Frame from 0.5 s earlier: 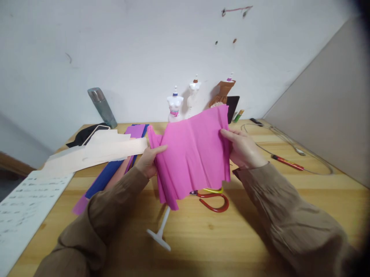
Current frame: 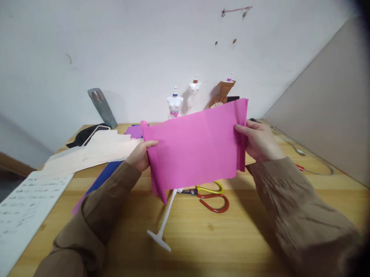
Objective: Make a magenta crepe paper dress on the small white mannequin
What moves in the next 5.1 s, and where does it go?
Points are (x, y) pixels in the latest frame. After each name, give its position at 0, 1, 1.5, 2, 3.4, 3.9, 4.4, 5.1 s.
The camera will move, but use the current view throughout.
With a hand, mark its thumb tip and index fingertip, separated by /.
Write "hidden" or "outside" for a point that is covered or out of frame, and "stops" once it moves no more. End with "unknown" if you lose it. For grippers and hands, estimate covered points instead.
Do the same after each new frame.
magenta crepe paper sheet: (195, 148) (181, 137) (172, 136) (165, 143) (152, 164) (156, 173) (152, 182) (146, 193)
left hand: (160, 143)/(164, 140) (139, 131)/(139, 127) (132, 128)/(131, 127) (119, 144)/(117, 135) (105, 158)/(107, 147) (103, 170)/(108, 172) (106, 176)/(116, 166) unknown
right hand: (231, 127)/(235, 127) (230, 127)/(235, 129) (220, 135)/(221, 129) (216, 139)/(215, 135) (214, 145)/(215, 138) (209, 149)/(211, 146) (207, 153)/(207, 148) (203, 150)/(203, 148)

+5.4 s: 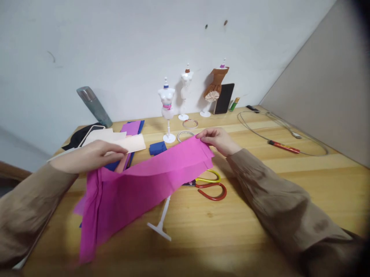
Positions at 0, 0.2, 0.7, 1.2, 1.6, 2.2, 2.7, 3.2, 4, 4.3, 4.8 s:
magenta crepe paper sheet: (146, 185) (146, 183) (150, 192) (148, 161) (149, 171) (135, 182) (141, 166) (144, 167) (148, 175) (150, 176) (152, 176)
right hand: (197, 140)/(198, 138) (195, 139)/(196, 138) (201, 138)/(197, 134) (197, 135)/(200, 138) (195, 135)/(199, 136) (199, 140)/(200, 142) (201, 137)/(202, 138) (204, 127)/(205, 130) (206, 127)/(209, 126) (209, 128)/(207, 120) (212, 126)/(208, 118)

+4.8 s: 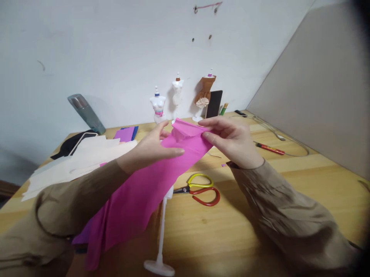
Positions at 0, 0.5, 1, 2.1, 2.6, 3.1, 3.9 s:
magenta crepe paper sheet: (145, 185) (148, 184) (150, 181) (160, 180) (159, 180) (153, 177) (143, 195)
left hand: (183, 152)/(166, 120) (193, 136)/(187, 122) (189, 128)/(182, 132) (201, 136)/(202, 139) (202, 135)/(200, 144) (187, 155)/(182, 153) (152, 188)/(156, 184)
right hand: (201, 134)/(197, 125) (203, 136)/(198, 127) (199, 140)/(208, 137) (204, 133)/(206, 141) (205, 129)/(208, 140) (205, 128)/(210, 135) (175, 154)/(182, 157)

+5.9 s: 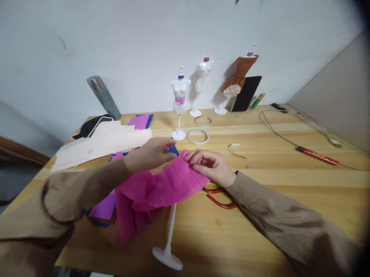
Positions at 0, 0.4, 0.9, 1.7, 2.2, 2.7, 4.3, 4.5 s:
magenta crepe paper sheet: (156, 189) (160, 189) (154, 191) (158, 189) (160, 182) (159, 177) (162, 177) (164, 174)
red and yellow handled scissors: (217, 195) (217, 195) (217, 195) (217, 195) (217, 195) (217, 195) (230, 192) (245, 178)
left hand: (177, 159)/(178, 152) (187, 162)/(179, 161) (178, 157)/(169, 158) (184, 168)/(181, 167) (179, 162)/(176, 162) (180, 151)/(173, 151) (177, 145)/(173, 148) (178, 145)/(171, 149)
right hand: (191, 166)/(193, 167) (193, 169)/(187, 163) (189, 166)/(181, 161) (188, 168)/(191, 168) (192, 158)/(193, 160) (193, 157)/(198, 159) (238, 193)/(219, 176) (238, 186)/(230, 171)

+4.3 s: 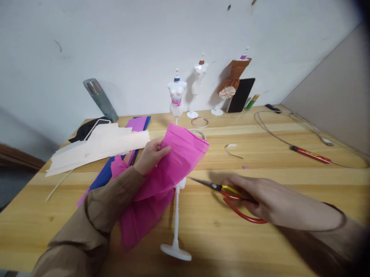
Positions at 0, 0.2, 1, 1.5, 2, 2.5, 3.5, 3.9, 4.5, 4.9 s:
magenta crepe paper sheet: (160, 178) (162, 176) (166, 185) (165, 186) (161, 177) (156, 183) (160, 183) (160, 184) (164, 178) (164, 179)
red and yellow handled scissors: (228, 192) (242, 179) (206, 137) (216, 139) (241, 174) (231, 196) (218, 185) (218, 186) (221, 189) (223, 188)
left hand: (175, 146)/(171, 149) (176, 146)/(169, 151) (184, 159)/(171, 162) (184, 170)/(179, 167) (177, 151)/(176, 150) (172, 152)/(172, 148) (177, 156)/(177, 143) (174, 153)/(173, 136) (173, 157)/(170, 129) (176, 162)/(174, 130)
right hand: (236, 193)/(217, 177) (235, 187)/(228, 172) (188, 148)/(197, 137) (196, 146)/(203, 137) (227, 175)/(218, 170) (221, 201)/(200, 191) (202, 188)/(190, 182) (205, 187)/(191, 183) (205, 192)/(191, 184) (207, 191)/(193, 183)

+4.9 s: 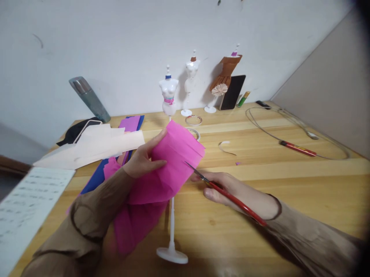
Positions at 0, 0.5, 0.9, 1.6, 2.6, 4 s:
right hand: (202, 192)/(187, 183) (200, 189)/(189, 188) (200, 191)/(185, 184) (204, 190)/(189, 187) (197, 191)/(212, 198) (202, 192)/(194, 196)

